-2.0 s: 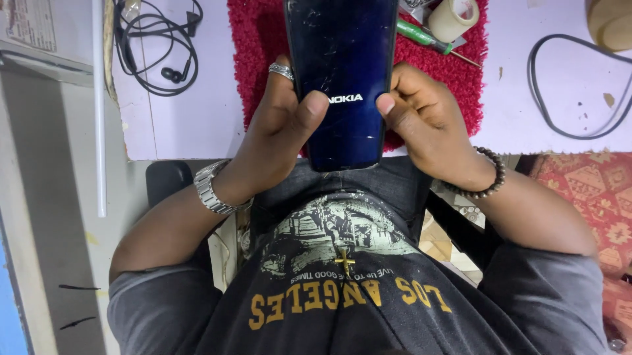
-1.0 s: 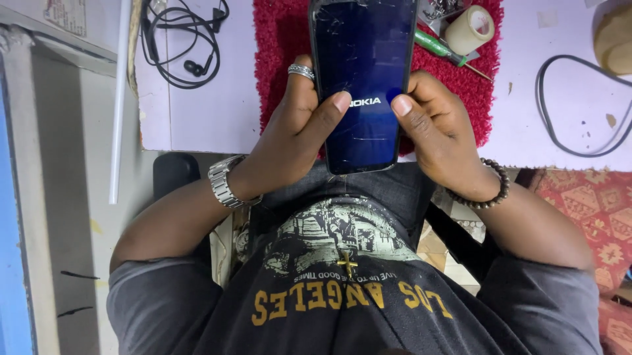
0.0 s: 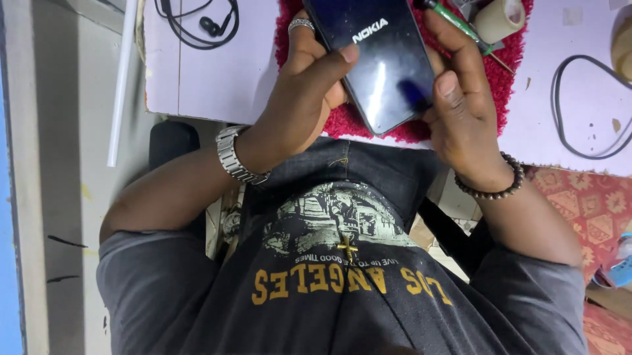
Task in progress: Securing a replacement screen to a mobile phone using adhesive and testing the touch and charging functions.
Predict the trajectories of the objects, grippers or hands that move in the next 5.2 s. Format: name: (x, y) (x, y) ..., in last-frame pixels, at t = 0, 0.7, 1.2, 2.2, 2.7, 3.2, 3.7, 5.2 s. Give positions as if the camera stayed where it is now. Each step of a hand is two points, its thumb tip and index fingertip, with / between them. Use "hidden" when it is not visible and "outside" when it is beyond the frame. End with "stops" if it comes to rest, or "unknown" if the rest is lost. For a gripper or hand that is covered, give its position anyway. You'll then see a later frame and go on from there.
Nokia smartphone in white printed case: (367, 35) (369, 34) (372, 29) (374, 55) (378, 63) (378, 64) (377, 63) (379, 58)
left hand: (350, 53)/(336, 30) (351, 74)/(327, 56) (347, 43)/outside (372, 75)/(358, 19) (348, 64)/(337, 29) (337, 59)/(331, 82) (338, 59)/(332, 78) (329, 80)/(318, 21)
right hand: (448, 79)/(431, 19) (422, 87)/(427, 23) (430, 80)/(422, 27) (427, 110)/(431, 82) (433, 106)/(433, 95) (431, 106)/(433, 100) (432, 105)/(434, 102) (427, 109)/(434, 112)

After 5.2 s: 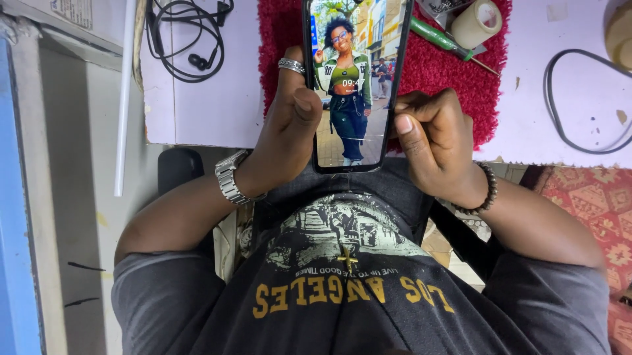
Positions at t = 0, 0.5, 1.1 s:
left hand: (307, 99)/(298, 43) (304, 95)/(304, 47) (305, 94)/(317, 39)
right hand: (405, 119)/(414, 121) (419, 110)/(414, 90) (384, 167)/(356, 125)

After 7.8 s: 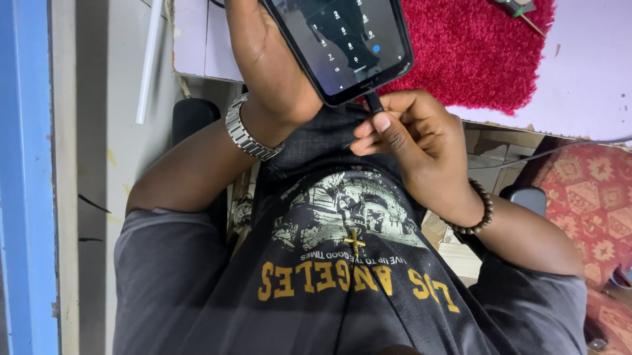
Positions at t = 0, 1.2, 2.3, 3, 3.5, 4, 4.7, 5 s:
Nokia smartphone in white printed case: (336, 25) outside outside outside outside (328, 0) (331, 3) (330, 6)
black charging cable: (494, 166) (505, 161) (506, 161) (504, 158) stops
left hand: outside (223, 7)/outside (214, 4)/outside outside outside outside outside outside

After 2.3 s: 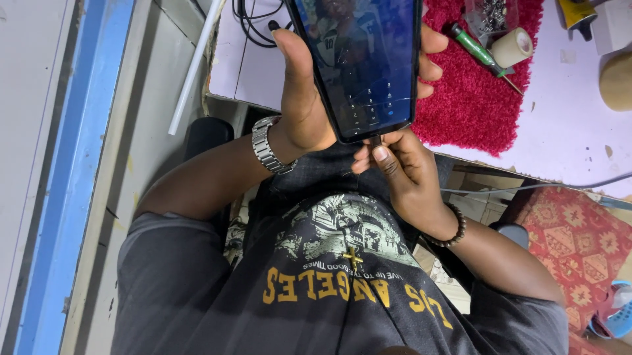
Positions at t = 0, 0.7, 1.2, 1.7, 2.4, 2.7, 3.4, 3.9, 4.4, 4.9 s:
Nokia smartphone in white printed case: (359, 47) (357, 49) (356, 49) (356, 50) (359, 53) (362, 55) (372, 68) stops
black charging cable: (494, 191) (492, 189) (491, 189) (491, 189) (489, 190) (489, 191) (481, 189) (473, 182) stops
left hand: (275, 45)/(434, 43) (272, 41)/(427, 28) (270, 34)/(421, 23) (273, 30)/(416, 39) (274, 33)/(423, 27) (277, 40)/(426, 39) (307, 47)/(429, 56) (295, 49)/(420, 47) (299, 57)/(423, 55) (300, 50)/(416, 62)
right hand: (379, 151)/(372, 147) (380, 151)/(371, 146) (379, 151)/(372, 145) (380, 151)/(373, 144) (381, 152)/(375, 146) (380, 153)/(375, 147) (381, 150)/(369, 156) (385, 147)/(372, 156) (387, 150)/(375, 167) (383, 147)/(374, 160)

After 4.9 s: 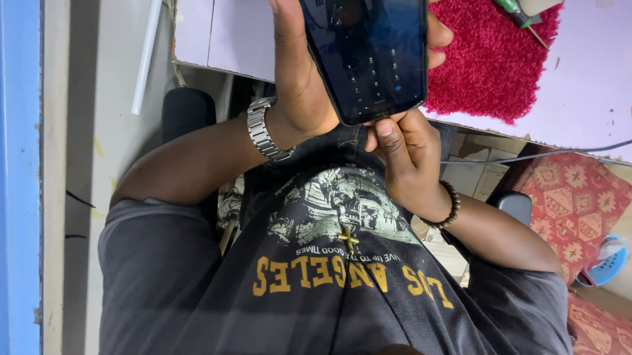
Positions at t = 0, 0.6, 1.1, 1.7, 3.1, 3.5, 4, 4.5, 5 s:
Nokia smartphone in white printed case: (368, 30) (364, 28) (366, 26) (364, 21) (365, 18) (364, 18) (383, 21) (388, 15) (389, 13)
black charging cable: (489, 163) (494, 167) (497, 166) (495, 164) (500, 165) (499, 164) (499, 167) (503, 166) (507, 168)
left hand: (280, 4)/(427, 16) (268, 1)/outside (276, 0)/(439, 1) outside outside outside (349, 22)/outside (402, 47)/(415, 0) (357, 18)/outside
right hand: (385, 123)/(374, 137) (385, 127)/(373, 140) (385, 125)/(372, 142) (383, 122)/(371, 136) (385, 117)/(372, 131) (385, 116)/(370, 127) (389, 116)/(376, 132) (396, 113)/(379, 120) (390, 116)/(370, 122)

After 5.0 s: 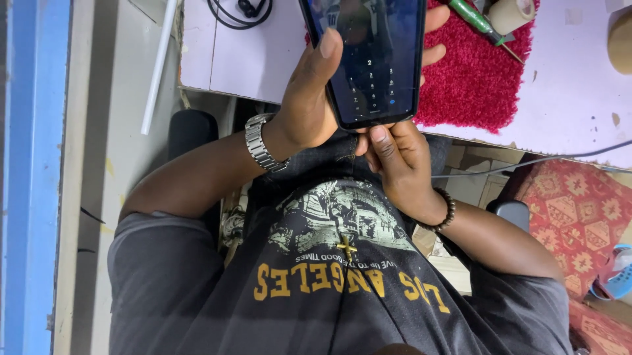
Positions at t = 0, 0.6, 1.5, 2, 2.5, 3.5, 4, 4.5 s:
Nokia smartphone in white printed case: (365, 37) (363, 44) (384, 41) (432, 38) (440, 38) (482, 27) (476, 19) (363, 28)
black charging cable: (489, 173) (498, 172) (506, 170) (521, 162) (519, 167) (553, 141) (588, 86) (588, 86)
left hand: (334, 43)/(428, 14) (333, 32)/(411, 10) (401, 85)/(417, 19) (415, 130)/(388, 116) (413, 129)/(401, 115) (395, 85)/(386, 32) (371, 20)/outside (367, 61)/(385, 20)
right hand: (378, 128)/(360, 135) (397, 127)/(398, 98) (427, 99)/(418, 93) (454, 89)/(451, 82) (461, 88)/(456, 83) (506, 72)/(501, 63) (501, 84)/(489, 68) (355, 136)/(387, 111)

